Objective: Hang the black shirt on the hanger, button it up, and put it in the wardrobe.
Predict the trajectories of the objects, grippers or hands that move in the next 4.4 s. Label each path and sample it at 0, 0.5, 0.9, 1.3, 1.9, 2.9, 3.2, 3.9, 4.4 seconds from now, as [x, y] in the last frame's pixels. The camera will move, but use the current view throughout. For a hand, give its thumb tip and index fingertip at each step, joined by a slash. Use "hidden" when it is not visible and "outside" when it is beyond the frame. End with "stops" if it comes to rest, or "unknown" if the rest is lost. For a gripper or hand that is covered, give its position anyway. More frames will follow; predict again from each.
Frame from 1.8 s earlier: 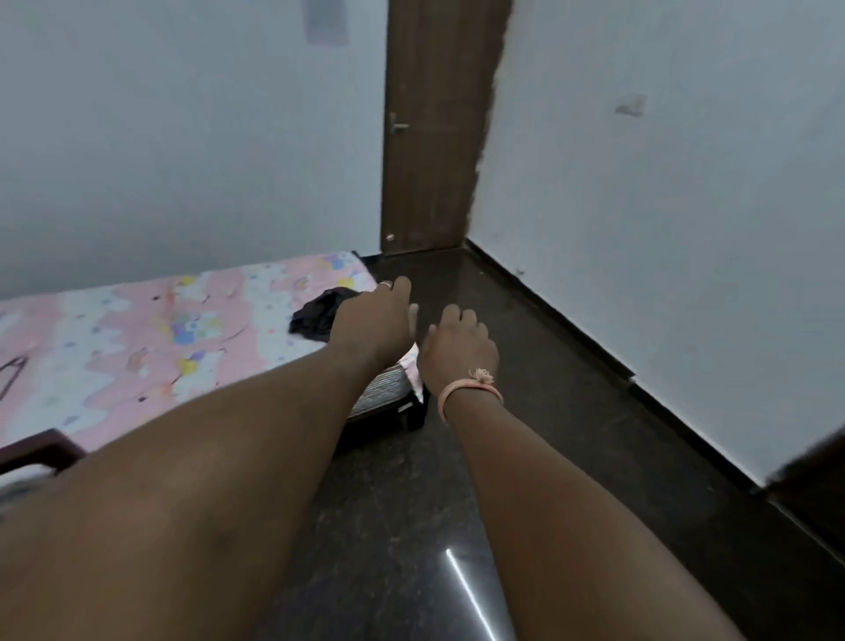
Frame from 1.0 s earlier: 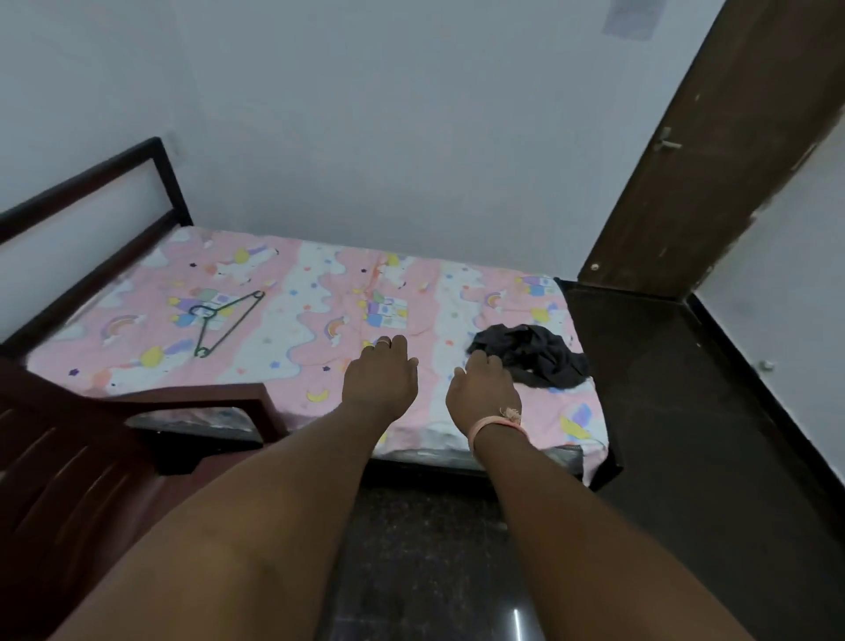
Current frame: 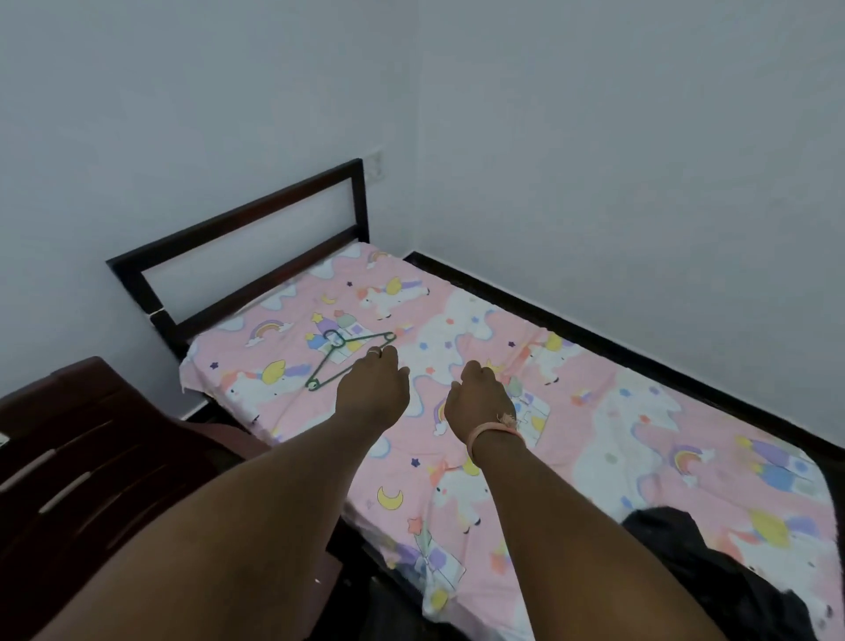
green plastic hanger: [345, 355] [345, 355] [345, 355] [347, 352] [391, 384] [450, 423] stops
black button-up shirt: [720, 582] [720, 582] [720, 582] [720, 582] [720, 582] [720, 582] [720, 582] [687, 579] [584, 427]
left hand: [402, 367]/[390, 361] [354, 354]/[345, 353] [325, 353]/[316, 358] [318, 379]/[310, 386] [361, 397]/[357, 411] [514, 452]/[515, 446] [598, 501]/[600, 492] [599, 515]/[606, 521] [577, 404]/[594, 409]
right hand: [458, 383]/[468, 375] [390, 347]/[400, 341] [354, 350]/[359, 344] [343, 380]/[345, 370] [378, 419]/[377, 422] [536, 480]/[533, 471] [632, 541]/[650, 533] [625, 542]/[626, 545] [601, 482]/[614, 475]

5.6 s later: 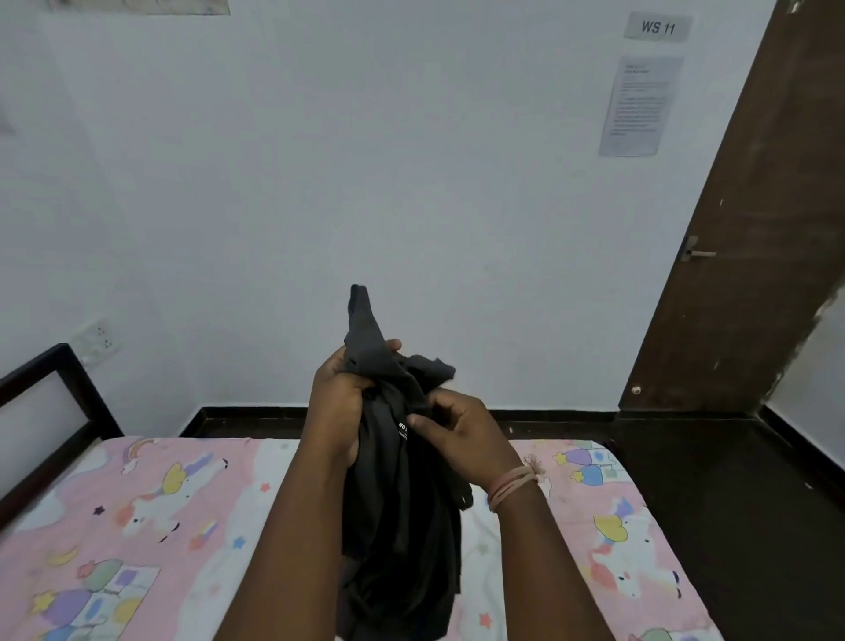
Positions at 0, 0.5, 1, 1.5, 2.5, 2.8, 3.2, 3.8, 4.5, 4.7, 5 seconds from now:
green plastic hanger: [300, 635] [300, 635] [300, 635] [300, 635] [300, 635] [300, 635] [300, 635] [300, 635] [300, 635] [300, 635] [302, 611]
black button-up shirt: [400, 489] [408, 506] [437, 506] [447, 495] [454, 532] [466, 510] [458, 515] [464, 581] outside [450, 633] [454, 636]
left hand: [380, 376]/[396, 351] [397, 418]/[309, 349] [363, 373]/[386, 349] [343, 400]/[341, 395] [476, 487]/[437, 418] [381, 428]/[376, 432] [392, 404]/[371, 415] [389, 533]/[374, 528] outside outside unknown
right hand: [409, 419]/[412, 413] [455, 383]/[443, 376] [495, 409]/[485, 403] [553, 374]/[539, 357] [475, 380]/[479, 381] [555, 373]/[545, 369] [583, 386]/[576, 381] [508, 480]/[501, 483] [385, 617]/[383, 602] [325, 618]/[312, 599] unknown

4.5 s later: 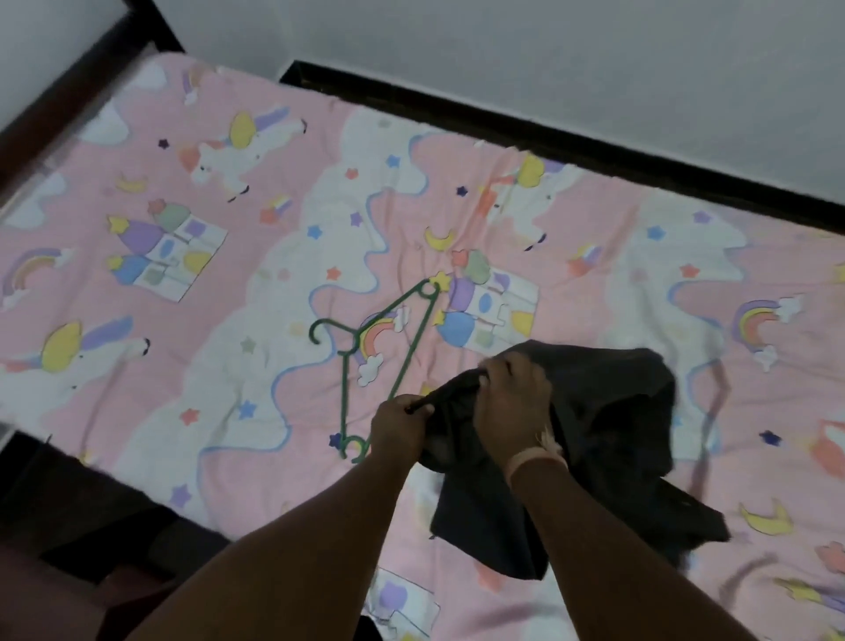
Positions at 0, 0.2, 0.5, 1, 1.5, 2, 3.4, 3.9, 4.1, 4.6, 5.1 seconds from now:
green plastic hanger: [375, 358] [375, 358] [375, 344] [376, 313] [483, 399] [501, 371] hidden hidden hidden hidden hidden
black button-up shirt: [568, 449] [556, 429] [560, 434] [567, 443] [562, 442] [523, 428] hidden hidden hidden hidden hidden
right hand: [487, 394]/[488, 375] [405, 356]/[394, 329] unknown

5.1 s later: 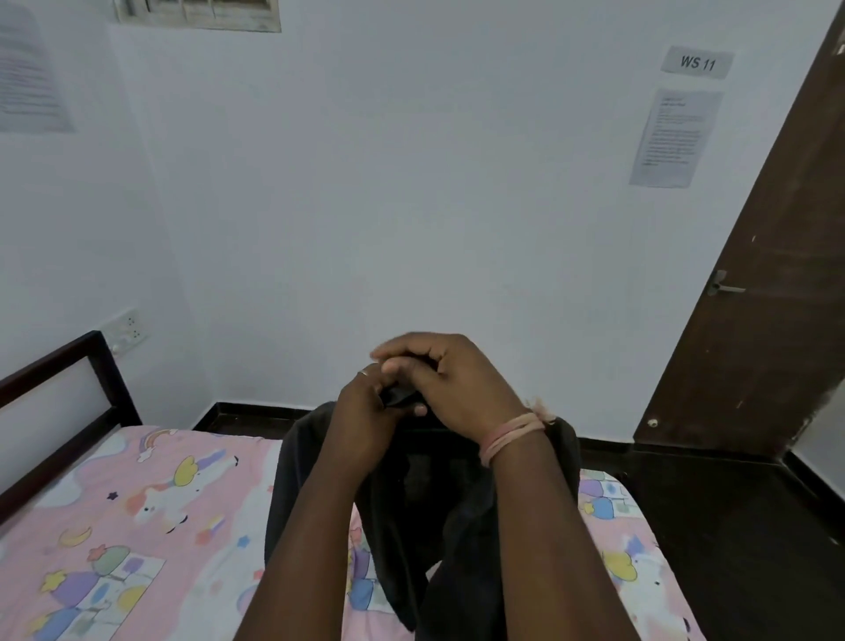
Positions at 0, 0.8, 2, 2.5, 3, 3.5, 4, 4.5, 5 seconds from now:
green plastic hanger: [437, 403] [475, 434] [453, 445] [413, 540] [393, 578] [403, 564] [401, 541] stops
black button-up shirt: [429, 509] [463, 543] [480, 564] outside outside outside outside outside outside
left hand: [419, 404]/[419, 380] [387, 409]/[399, 377] [405, 442]/[382, 457] [368, 536]/[355, 553] [353, 565]/[351, 574] [369, 561]/[367, 569] [366, 543]/[369, 540] [394, 583]/[388, 584] [393, 589]/[385, 591]
right hand: [393, 365]/[375, 352] [477, 374]/[457, 367] [531, 458]/[551, 484] [463, 540]/[474, 558] [429, 590]/[433, 602] [435, 568]/[440, 578] [416, 550]/[418, 550] [399, 565]/[403, 576] [406, 587]/[409, 586]

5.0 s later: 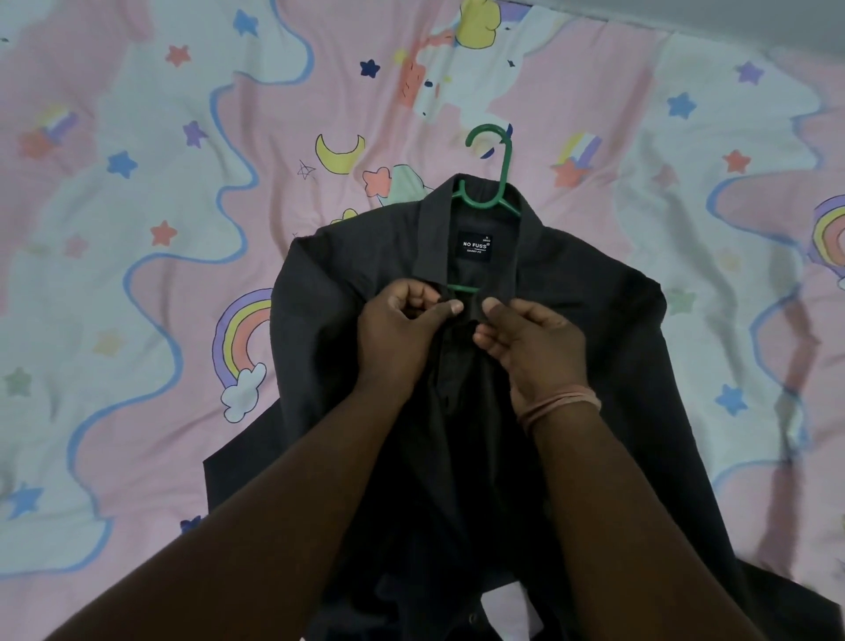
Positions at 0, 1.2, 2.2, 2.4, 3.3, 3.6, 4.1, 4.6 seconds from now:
black button-up shirt: [469, 423] [461, 426] [456, 422] [455, 420] [462, 421] [457, 432] [459, 436] [456, 439]
left hand: [456, 303]/[438, 305] [444, 300]/[447, 304] [450, 293]/[447, 309] [440, 292]/[438, 317] [440, 270]/[422, 316] [419, 311]/[413, 331] [430, 353]/[416, 336] [399, 360]/[411, 350]
right hand: [487, 307]/[494, 306] [459, 309]/[455, 309] [457, 311]/[457, 313] [456, 311]/[455, 312] [479, 285]/[462, 311] [449, 330]/[461, 323] [451, 368]/[471, 355] [502, 405]/[485, 356]

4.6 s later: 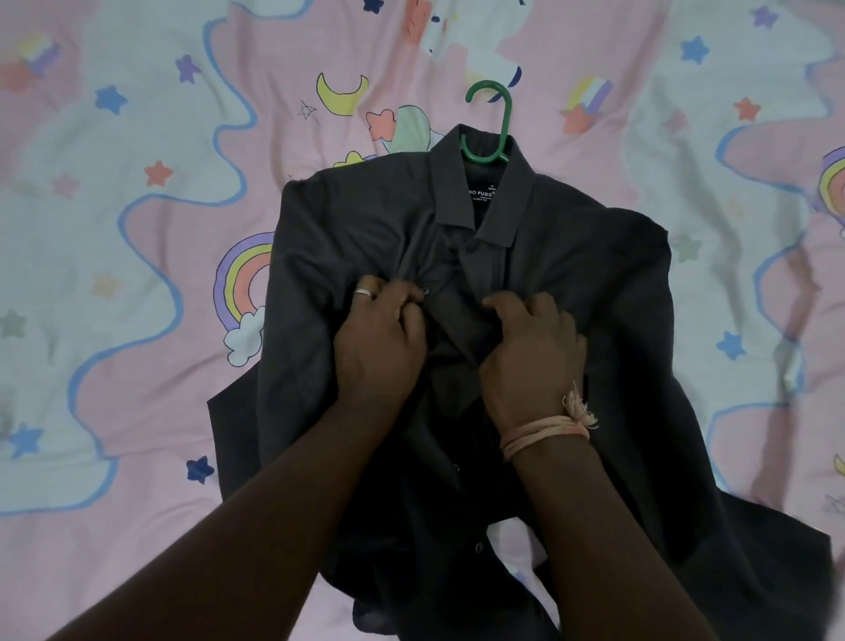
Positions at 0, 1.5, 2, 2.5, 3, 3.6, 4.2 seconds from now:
black button-up shirt: [462, 383] [458, 393] [457, 394] [460, 395] [458, 400] [446, 409] [446, 413]
left hand: [406, 303]/[417, 295] [435, 311]/[438, 314] [450, 315]/[450, 325] [437, 310]/[435, 334] [431, 405]/[410, 391] [278, 376]/[275, 372] [373, 381]/[386, 366]
right hand: [509, 346]/[492, 300] [457, 342]/[450, 320] [457, 336]/[454, 337] [458, 334]/[453, 336] [450, 353]/[462, 342] [487, 396]/[490, 412] [400, 391]/[458, 380]

